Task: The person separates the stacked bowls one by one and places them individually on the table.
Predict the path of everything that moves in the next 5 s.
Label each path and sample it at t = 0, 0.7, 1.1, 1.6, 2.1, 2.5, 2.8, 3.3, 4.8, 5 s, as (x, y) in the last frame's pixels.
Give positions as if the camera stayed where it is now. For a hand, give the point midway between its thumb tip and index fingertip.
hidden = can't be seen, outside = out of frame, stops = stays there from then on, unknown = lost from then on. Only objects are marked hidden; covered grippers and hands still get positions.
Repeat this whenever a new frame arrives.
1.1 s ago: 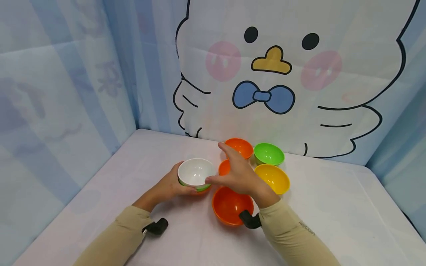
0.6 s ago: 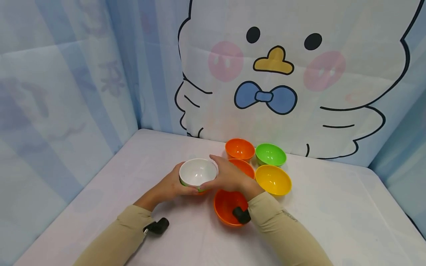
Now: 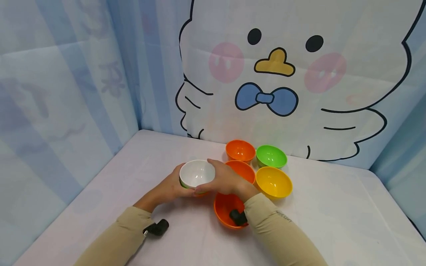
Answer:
white bowl: (198, 174) (208, 163) (233, 167) (276, 190) (282, 209) (281, 214) (281, 217) (279, 217) (269, 216) (269, 216)
right hand: (203, 173) (214, 161) (239, 168) (281, 191) (286, 208) (285, 214) (284, 216) (283, 216) (224, 165) (213, 168)

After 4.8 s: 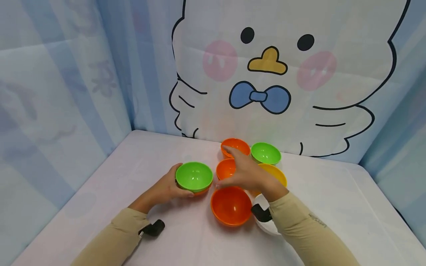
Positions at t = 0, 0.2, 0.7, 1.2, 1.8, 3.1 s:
green bowl: (194, 177) (194, 177) (193, 177) (193, 176) (213, 161) (308, 189)
right hand: (220, 164) (209, 167) (200, 175) (199, 174) (218, 159) (313, 188)

